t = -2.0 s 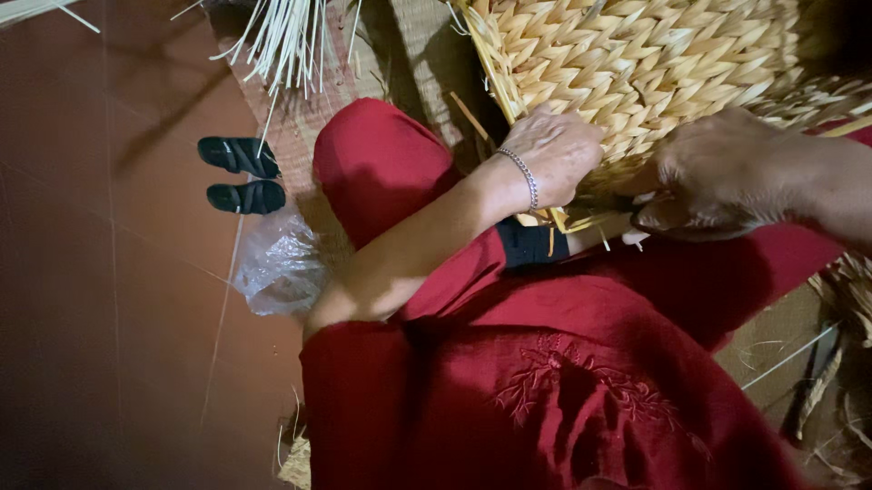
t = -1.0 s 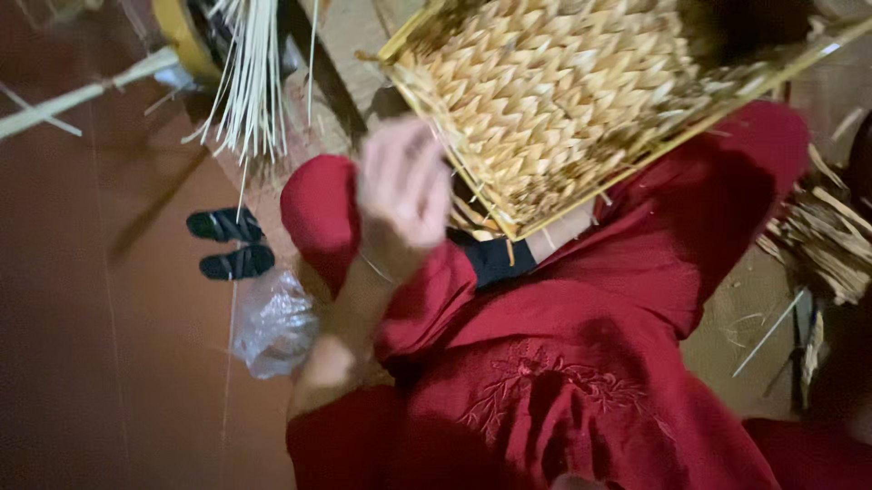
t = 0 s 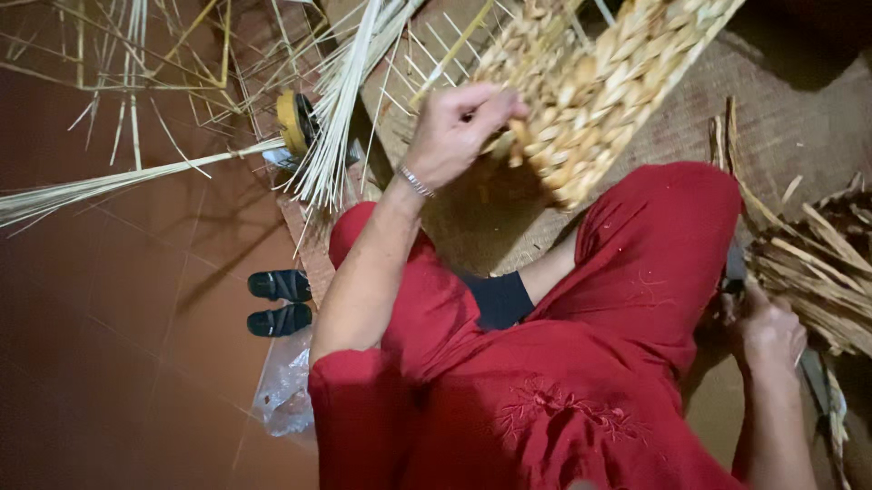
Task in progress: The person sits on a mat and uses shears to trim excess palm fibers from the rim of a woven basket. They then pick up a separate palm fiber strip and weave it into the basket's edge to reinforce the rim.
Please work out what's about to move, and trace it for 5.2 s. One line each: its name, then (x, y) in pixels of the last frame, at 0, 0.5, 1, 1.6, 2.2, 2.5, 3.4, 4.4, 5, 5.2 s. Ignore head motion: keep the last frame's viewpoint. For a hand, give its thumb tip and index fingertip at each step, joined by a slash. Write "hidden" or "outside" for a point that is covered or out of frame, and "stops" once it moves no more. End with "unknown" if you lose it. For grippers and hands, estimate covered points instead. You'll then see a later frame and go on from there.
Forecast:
half-woven basket with exposed frame: (579, 82) (620, 99) (632, 87) (577, 76) (531, 92) (520, 91) (526, 57) (518, 125) (547, 3) (525, 2)
left hand: (510, 100)/(520, 110) (631, 44)/(624, 74) (458, 83)/(410, 34) (452, 131)/(433, 103) (385, 150)/(376, 130) (382, 145)/(385, 133) (355, 134)/(344, 117) (380, 117)/(394, 95) (391, 86)/(395, 65) (414, 94)/(390, 68)
right hand: (727, 298)/(750, 281) (608, 216)/(694, 139) (748, 151)/(786, 111) (589, 183)/(647, 127) (637, 97)/(730, 28) (634, 88)/(673, 28) (607, 134)/(695, 83) (640, 136)/(699, 71) outside outside

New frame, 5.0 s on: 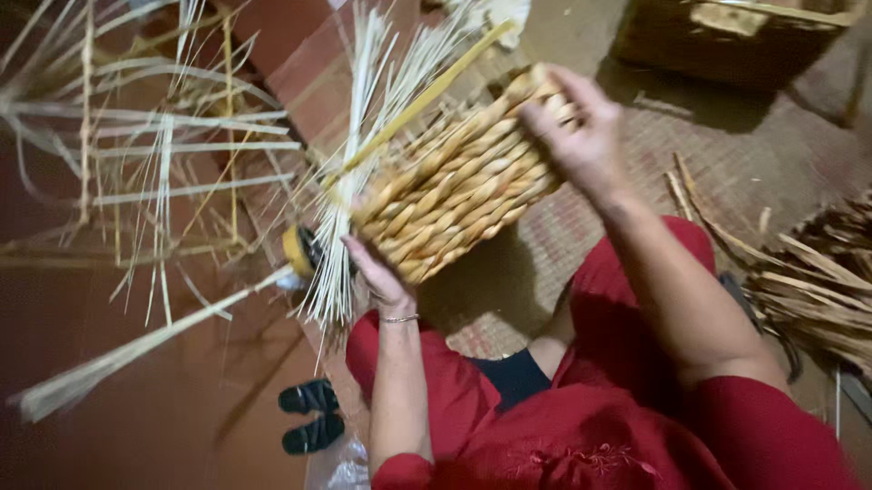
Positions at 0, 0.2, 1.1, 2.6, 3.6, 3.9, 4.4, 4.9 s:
half-woven basket with exposed frame: (456, 170) (429, 180) (410, 63) (396, 109) stops
rectangular woven basket: (729, 34) (729, 34) (729, 34) (606, 91) (602, 155) (603, 172) stops
flat palm fiber strip: hidden hidden hidden (736, 142) (609, 262) (616, 274) (653, 316) (508, 191)
left hand: (363, 233)/(365, 210) (381, 239)/(359, 218) (380, 129)/(347, 101) (479, 156)/(470, 127) (569, 266)/(559, 235) (581, 271)/(565, 218) (579, 258)/(580, 213) (547, 206)/(556, 193)
right hand: (526, 108)/(546, 66) (536, 95)/(534, 69) (730, 34)/(736, 41) (648, 167)/(705, 127) (614, 297)/(623, 284) (632, 298)/(634, 298) (652, 321)/(650, 323) (620, 238)/(620, 208)

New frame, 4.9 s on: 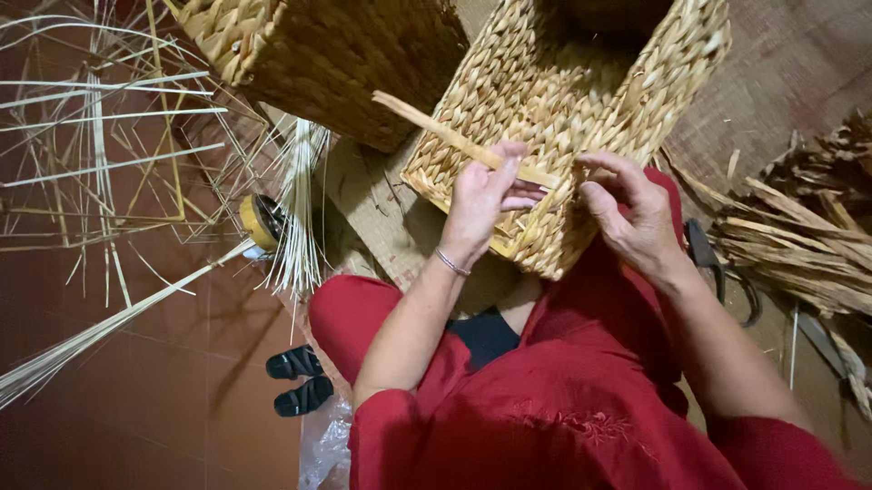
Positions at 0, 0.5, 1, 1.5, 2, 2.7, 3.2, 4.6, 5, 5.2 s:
flat palm fiber strip: (470, 147) (483, 153) (497, 163) (511, 165) (523, 168) (542, 183) (607, 252) (495, 162) (498, 163) (504, 162)
left hand: (511, 160)/(520, 146) (467, 144)/(457, 109) (475, 156)/(495, 158) (532, 197)/(536, 183) (543, 205)/(548, 178) (540, 195)/(551, 178) (553, 206)/(555, 188) (530, 183)/(541, 191) (492, 152)/(437, 107) (493, 173)/(493, 133)
right hand: (587, 189)/(585, 157) (575, 218)/(558, 204) (568, 223)/(550, 208) (571, 227)/(552, 212) (561, 221)/(569, 209) (587, 232)/(601, 235) (648, 306)/(657, 288) (580, 210)/(571, 179) (557, 221)/(560, 194) (568, 225)/(557, 209)

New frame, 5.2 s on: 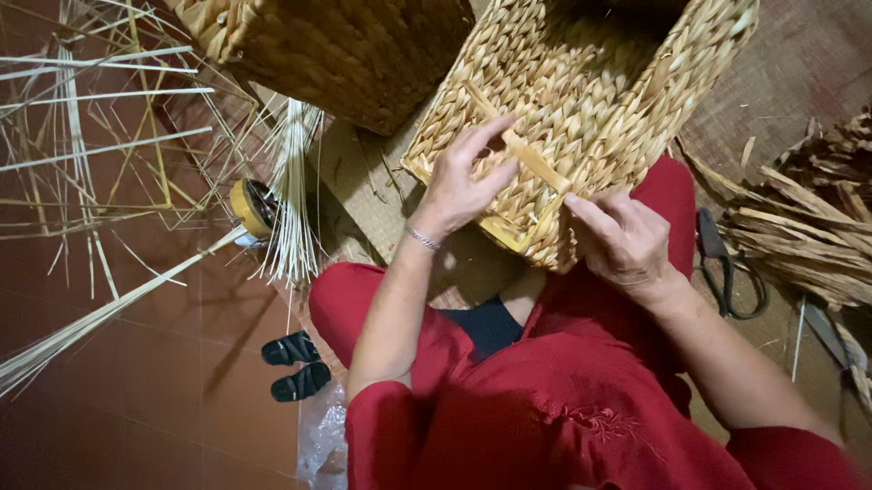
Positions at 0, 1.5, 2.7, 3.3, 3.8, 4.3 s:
rectangular woven basket: (583, 106) (585, 106) (584, 105) (589, 103) (573, 101) (564, 103)
flat palm fiber strip: (518, 144) (534, 158) (576, 217) (595, 256) (568, 249) (555, 271)
left hand: (505, 156)/(507, 113) (546, 190)/(549, 167) (546, 203)/(559, 174) (558, 205)/(551, 197) (554, 210)/(551, 183) (548, 209)/(551, 194)
right hand: (580, 213)/(571, 196) (569, 213)/(574, 199) (627, 265)/(619, 265) (588, 249)/(584, 248) (560, 261)/(578, 274) (567, 262)/(577, 271)

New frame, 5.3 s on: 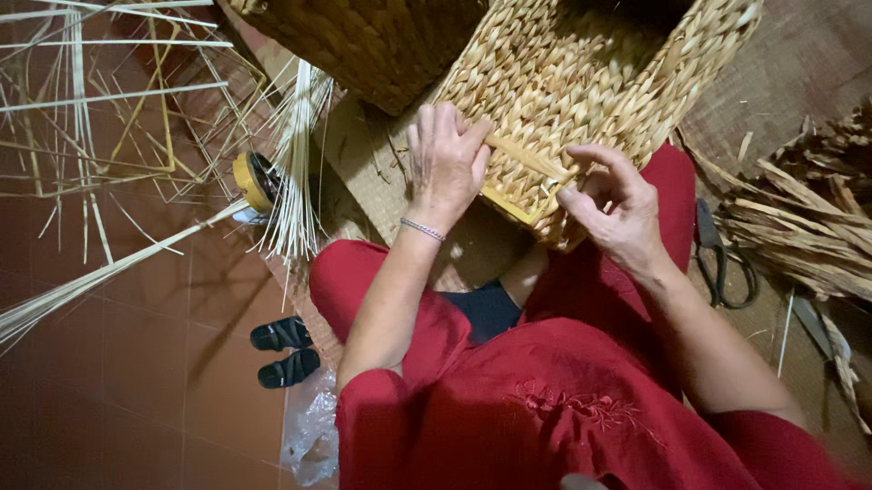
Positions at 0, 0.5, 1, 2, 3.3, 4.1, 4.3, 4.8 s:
flat palm fiber strip: (515, 151) (532, 162) (543, 160) (566, 214) (569, 245) (512, 148) (529, 147) (551, 162)
left hand: (484, 151)/(488, 131) (538, 184)/(546, 162) (547, 188)/(553, 168) (548, 189)/(554, 158) (549, 207)/(544, 194) (540, 152)/(562, 160) (542, 148)/(537, 117) (516, 161)/(524, 145)
right hand: (565, 195)/(573, 153) (566, 196)/(592, 158) (568, 197)/(579, 186) (601, 249)/(596, 251) (567, 260)/(587, 282) (582, 152)/(576, 132) (596, 160)/(594, 138) (593, 193)/(591, 136)

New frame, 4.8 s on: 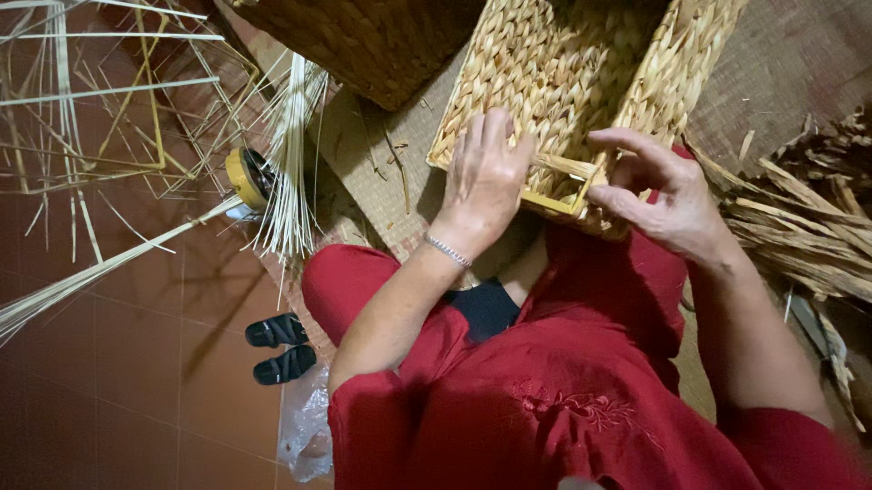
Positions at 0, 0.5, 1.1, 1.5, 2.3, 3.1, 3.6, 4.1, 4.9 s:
flat palm fiber strip: (552, 162) (558, 165) (558, 170) (558, 167) (585, 209) (593, 224) (601, 235) (541, 188) (558, 185)
left hand: (516, 161)/(525, 145) (555, 179)/(561, 155) (565, 191)/(564, 172) (566, 188)/(572, 157) (567, 192)/(572, 171) (588, 214)/(581, 175) (587, 214)/(587, 185) (563, 193)/(572, 187) (524, 175)/(541, 164)
right hand: (594, 195)/(593, 137) (589, 196)/(593, 144) (587, 195)/(597, 183) (583, 200)/(596, 178) (620, 246)/(618, 246) (597, 243)/(612, 265) (603, 262)/(617, 280) (596, 199)/(589, 170) (586, 205)/(582, 170)

